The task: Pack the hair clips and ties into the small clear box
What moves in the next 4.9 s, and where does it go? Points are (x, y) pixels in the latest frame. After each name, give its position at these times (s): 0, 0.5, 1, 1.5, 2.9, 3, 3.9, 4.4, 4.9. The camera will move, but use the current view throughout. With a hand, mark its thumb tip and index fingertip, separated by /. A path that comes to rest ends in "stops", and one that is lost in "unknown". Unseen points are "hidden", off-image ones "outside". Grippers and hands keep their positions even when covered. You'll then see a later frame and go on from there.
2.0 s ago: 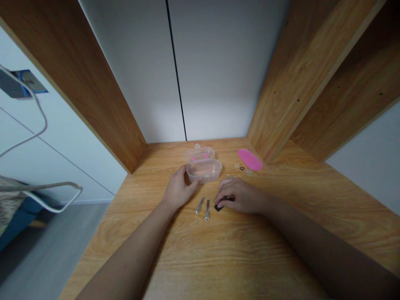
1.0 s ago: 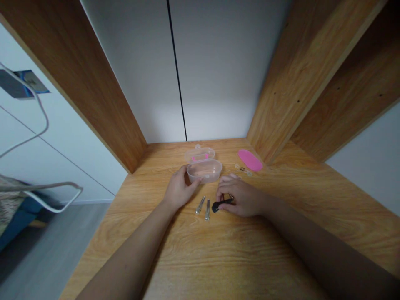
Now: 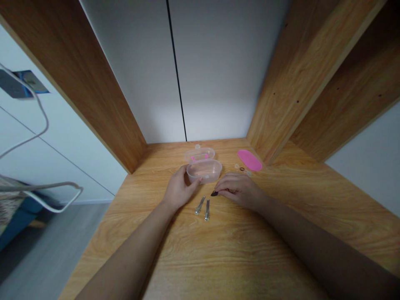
black hair clips: (216, 193) (216, 186) (215, 184) (215, 185) (223, 168) (222, 171) (220, 175) (219, 173) (211, 181)
right hand: (218, 192)/(214, 194) (217, 189)/(213, 183) (218, 188)/(211, 180) (219, 186)/(213, 186) (228, 169)/(227, 168) (228, 170)/(226, 167) (226, 175)/(219, 172) (225, 182)/(217, 166) (223, 178)/(220, 175)

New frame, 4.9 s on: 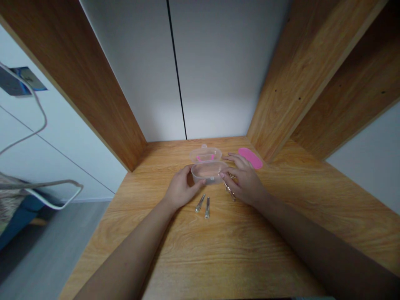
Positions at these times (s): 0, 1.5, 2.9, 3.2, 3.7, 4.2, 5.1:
bunch of shiny metal hair clips: (229, 189) (229, 189) (229, 189) (229, 185) (230, 186) (227, 183) (229, 181)
right hand: (223, 176)/(220, 173) (233, 178)/(214, 166) (229, 179)/(217, 162) (226, 185)/(210, 171) (227, 185)/(209, 172) (226, 182)/(211, 169) (226, 182)/(214, 168)

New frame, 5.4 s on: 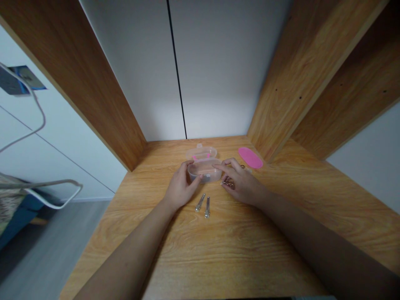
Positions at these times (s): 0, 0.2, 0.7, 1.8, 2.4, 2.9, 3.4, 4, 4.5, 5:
small clear plastic box with hinged lid: (204, 168) (204, 168) (204, 169) (214, 173) (213, 172) stops
bunch of shiny metal hair clips: (229, 182) (229, 183) (224, 180) (224, 174) (214, 179) (214, 179) hidden hidden hidden hidden
left hand: (201, 176)/(196, 162) (201, 175)/(196, 162) (201, 175)/(196, 162) (210, 187)/(204, 168) (209, 186)/(203, 167) (208, 184)/(202, 167) (205, 179)/(199, 165) stops
right hand: (226, 182)/(212, 166) (225, 182)/(211, 165) (224, 181)/(212, 172) (224, 175)/(219, 162) (224, 176)/(217, 168) (226, 184)/(214, 179) (213, 216)/(195, 203) (210, 212)/(203, 209) stops

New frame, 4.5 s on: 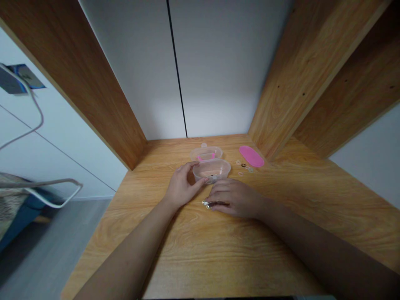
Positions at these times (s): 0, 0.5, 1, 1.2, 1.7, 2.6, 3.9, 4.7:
pair of silver hair clips: (211, 204) (211, 204) (207, 203) (206, 201) (206, 203) (209, 202) (223, 169) (217, 175)
right hand: (212, 208)/(206, 205) (212, 209)/(206, 205) (213, 207)/(208, 206) (210, 203)/(206, 202) (208, 205)/(203, 203) (208, 205)/(200, 200) (222, 171)/(221, 166) (229, 165)/(224, 162)

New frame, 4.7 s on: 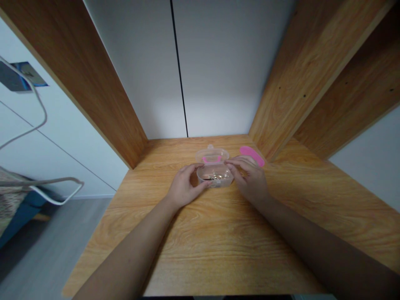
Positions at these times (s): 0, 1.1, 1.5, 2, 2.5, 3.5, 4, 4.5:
pink oval tray: (252, 155) (249, 154) (240, 147) (231, 152) (215, 165) (210, 168) (211, 169) (207, 169)
left hand: (209, 182)/(205, 166) (206, 179)/(201, 164) (206, 179)/(201, 164) (206, 179)/(201, 164) (207, 179)/(200, 161) (208, 179)/(200, 161) (207, 178)/(201, 161) (195, 168)/(198, 160)
right hand: (230, 165)/(224, 162) (251, 160)/(250, 149) (244, 158)/(239, 144) (234, 161)/(231, 148) (226, 174)/(218, 163) (227, 173)/(222, 175) (224, 177)/(216, 172) (224, 180)/(209, 174)

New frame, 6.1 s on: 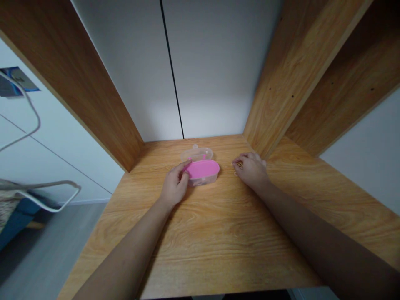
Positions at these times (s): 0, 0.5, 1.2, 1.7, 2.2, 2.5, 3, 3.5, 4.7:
small white hair tie: (234, 163) (233, 162) (228, 161) (216, 169) stops
left hand: (186, 172)/(191, 161) (186, 172)/(191, 161) (186, 172)/(191, 161) (191, 171)/(194, 162) (199, 176)/(195, 162) (193, 171)/(196, 161) (191, 172)/(197, 161) (190, 173)/(196, 163) (186, 168)/(193, 165)
right hand: (234, 162)/(234, 163) (235, 162)/(233, 163) (230, 161)/(230, 161) (221, 168)/(219, 167) (215, 177)/(209, 162) (217, 172)/(210, 161) (217, 173)/(210, 161) (213, 175)/(207, 162) (220, 167)/(210, 162)

